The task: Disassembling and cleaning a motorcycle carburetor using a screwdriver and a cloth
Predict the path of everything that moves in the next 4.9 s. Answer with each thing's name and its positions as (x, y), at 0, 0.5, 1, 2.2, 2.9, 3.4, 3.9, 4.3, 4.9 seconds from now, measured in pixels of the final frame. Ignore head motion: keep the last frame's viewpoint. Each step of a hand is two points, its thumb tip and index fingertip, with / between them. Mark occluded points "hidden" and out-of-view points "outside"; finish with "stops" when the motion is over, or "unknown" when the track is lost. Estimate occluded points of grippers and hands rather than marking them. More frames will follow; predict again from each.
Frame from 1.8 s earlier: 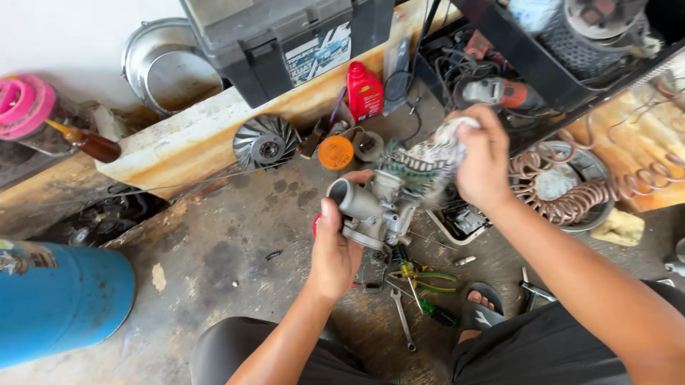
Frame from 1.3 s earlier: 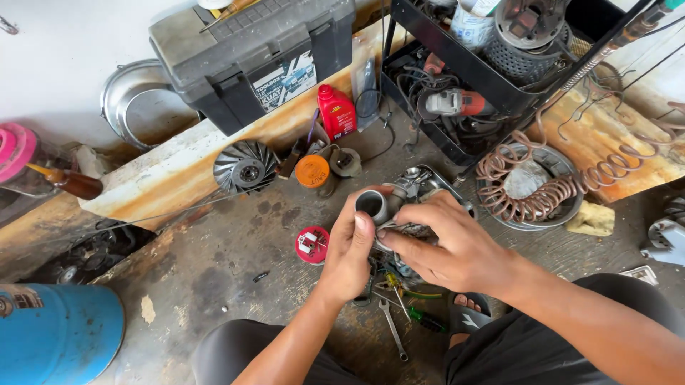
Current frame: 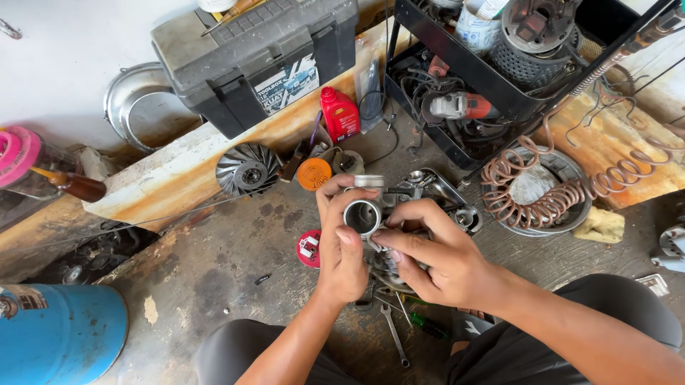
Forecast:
stained white cloth rag: (392, 260) (390, 266) (389, 247) (386, 259) (397, 250) (380, 253) (420, 245) (402, 237) (384, 259)
left hand: (341, 233)/(376, 195) (347, 238)/(367, 190) (358, 226)/(381, 191) (359, 230)/(368, 191) (327, 234)/(373, 193) (359, 242)/(368, 191) (288, 236)/(354, 199) (306, 233)/(354, 190) (329, 237)/(365, 193)
right hand: (396, 244)/(372, 237) (379, 239)/(367, 234) (389, 227)/(387, 231) (397, 236)/(369, 234) (410, 245)/(392, 237) (395, 236)/(370, 235) (431, 224)/(427, 209) (392, 234)/(378, 226) (396, 241)/(375, 240)

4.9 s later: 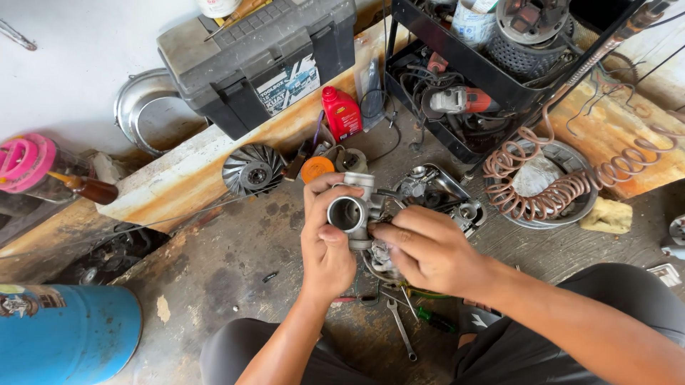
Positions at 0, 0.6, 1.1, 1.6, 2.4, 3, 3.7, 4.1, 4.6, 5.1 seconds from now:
silver metal carburetor body: (354, 212) (356, 221) (351, 220) (360, 216) (359, 212) (365, 222) (361, 211) (357, 213) (353, 212) (351, 213)
stained white cloth rag: (383, 256) (421, 255) (415, 226) (401, 240) (400, 241) (400, 245) (408, 240) (390, 242) (380, 240) (379, 245)
left hand: (327, 234)/(362, 191) (298, 251)/(360, 207) (288, 250)/(354, 207) (330, 227)/(349, 190) (363, 232)/(354, 199) (366, 263)/(357, 216) (340, 222)/(350, 193) (329, 206)/(345, 188) (337, 210)/(345, 212) (331, 203)/(348, 212)
right hand: (395, 237)/(374, 237) (450, 227)/(426, 230) (418, 201)/(422, 189) (408, 223)/(391, 212) (401, 222)/(412, 186) (399, 230)/(397, 206) (405, 215)/(395, 205) (401, 218)/(387, 215) (390, 221)/(372, 212) (397, 219)/(370, 221)

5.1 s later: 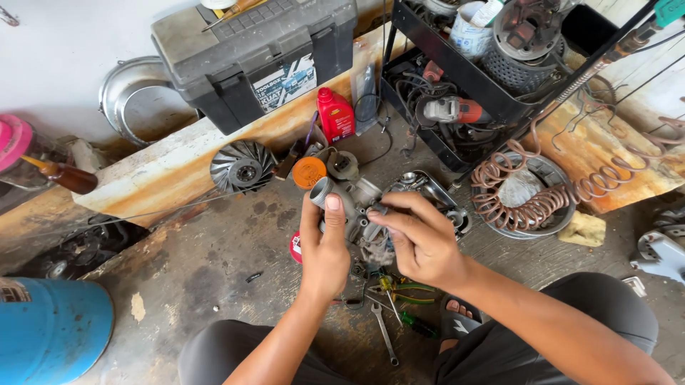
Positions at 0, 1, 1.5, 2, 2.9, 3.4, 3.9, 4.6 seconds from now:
silver metal carburetor body: (352, 209) (352, 202) (352, 201) (346, 199) (357, 204) (356, 203) (380, 215) (385, 217)
stained white cloth rag: (378, 242) (389, 226) (382, 237) (379, 239) (389, 237) (412, 218) (431, 209) (430, 219)
left hand: (334, 197)/(349, 207) (338, 197)/(341, 194) (344, 200)/(341, 193) (342, 195)/(337, 190) (344, 190)/(350, 202) (341, 195)/(353, 199) (373, 224)/(377, 193) (393, 233)/(389, 199)
right hand: (397, 217)/(371, 218) (388, 210)/(381, 202) (391, 211)/(380, 212) (391, 225)/(384, 225) (396, 211)/(384, 219) (459, 185)/(444, 185) (443, 201)/(431, 169) (440, 200)/(434, 194)

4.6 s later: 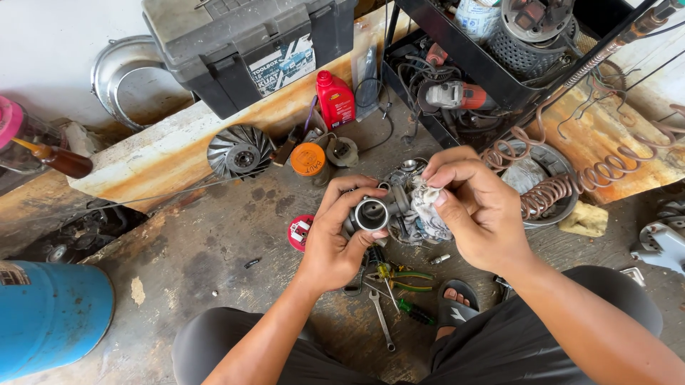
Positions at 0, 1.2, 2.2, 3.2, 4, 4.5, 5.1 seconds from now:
silver metal carburetor body: (380, 211) (357, 201) (358, 203) (353, 206) (362, 212) (366, 212) (372, 213)
stained white cloth rag: (427, 213) (403, 237) (408, 235) (410, 235) (378, 239) (390, 227) (394, 214)
left hand: (388, 227)/(384, 192) (338, 196)/(330, 187) (341, 197)/(328, 187) (332, 188)/(334, 189) (341, 194)/(350, 190) (347, 187)/(346, 190) (359, 190)/(355, 192)
right hand: (438, 193)/(432, 187) (409, 211)/(404, 204) (423, 203)/(418, 196) (415, 185)/(406, 184) (386, 242)/(375, 245) (386, 239)/(370, 238) (385, 242)/(371, 236)

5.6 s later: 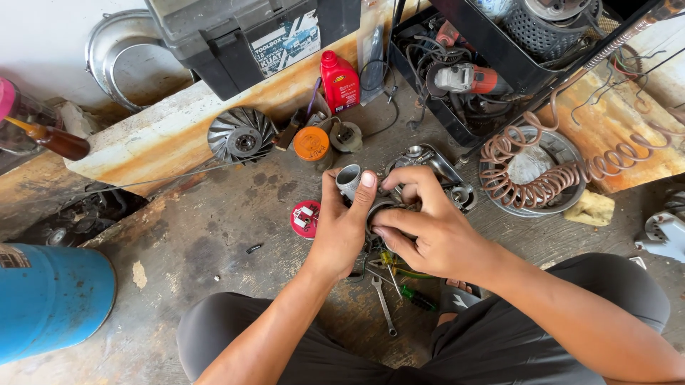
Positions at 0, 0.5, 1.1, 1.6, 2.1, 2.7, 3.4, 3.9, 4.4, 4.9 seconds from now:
silver metal carburetor body: (377, 199) (367, 198) (361, 191) (354, 184) (349, 187) (348, 184) (354, 182) (349, 181) (358, 182) (360, 186)
stained white cloth rag: (400, 204) (394, 213) (388, 223) (383, 232) (397, 236) (393, 235) (389, 231) (403, 227) hidden hidden
left hand: (367, 173)/(358, 177) (357, 168)/(353, 175) (372, 175)/(349, 175) (349, 182)/(324, 172) (338, 199)/(316, 179) (346, 199)/(311, 182) (348, 203)/(320, 181) (319, 186)/(319, 165) (330, 174)/(328, 167) (352, 173)/(337, 169)
right hand: (384, 225)/(376, 227) (393, 222)/(367, 226) (377, 221)/(373, 226) (383, 208)/(370, 209) (380, 218)/(375, 221) (375, 213)/(386, 171) (372, 212)/(387, 177) (369, 211)/(374, 213) (389, 214)/(377, 218) (386, 209)/(377, 215)

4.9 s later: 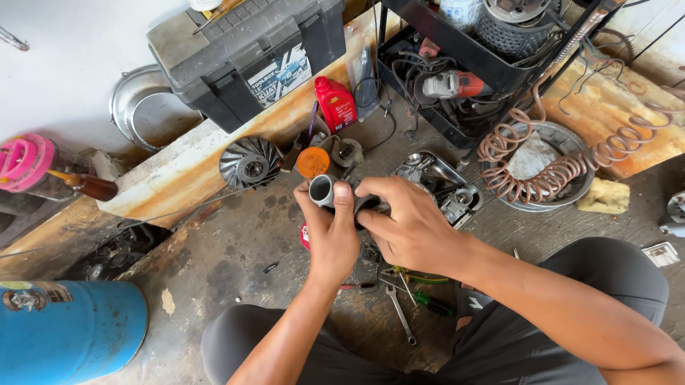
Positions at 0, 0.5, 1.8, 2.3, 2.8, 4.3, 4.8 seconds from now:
silver metal carburetor body: (348, 197) (347, 191) (339, 200) (330, 200) (360, 204) (356, 200) (350, 208)
stained white cloth rag: hidden hidden (405, 218) (406, 221) (403, 217) (391, 238) (405, 217)
left hand: (338, 186)/(327, 183) (344, 190)/(328, 182) (283, 201)/(316, 174) (271, 189)/(325, 175) (301, 221)/(355, 166) (373, 213)/(345, 194) (370, 218)/(339, 206)
right hand: (371, 214)/(364, 221) (366, 222)/(365, 218) (404, 201)/(381, 182) (415, 184)/(393, 179) (368, 232)/(370, 184) (395, 203)/(392, 207) (396, 214)/(398, 197)

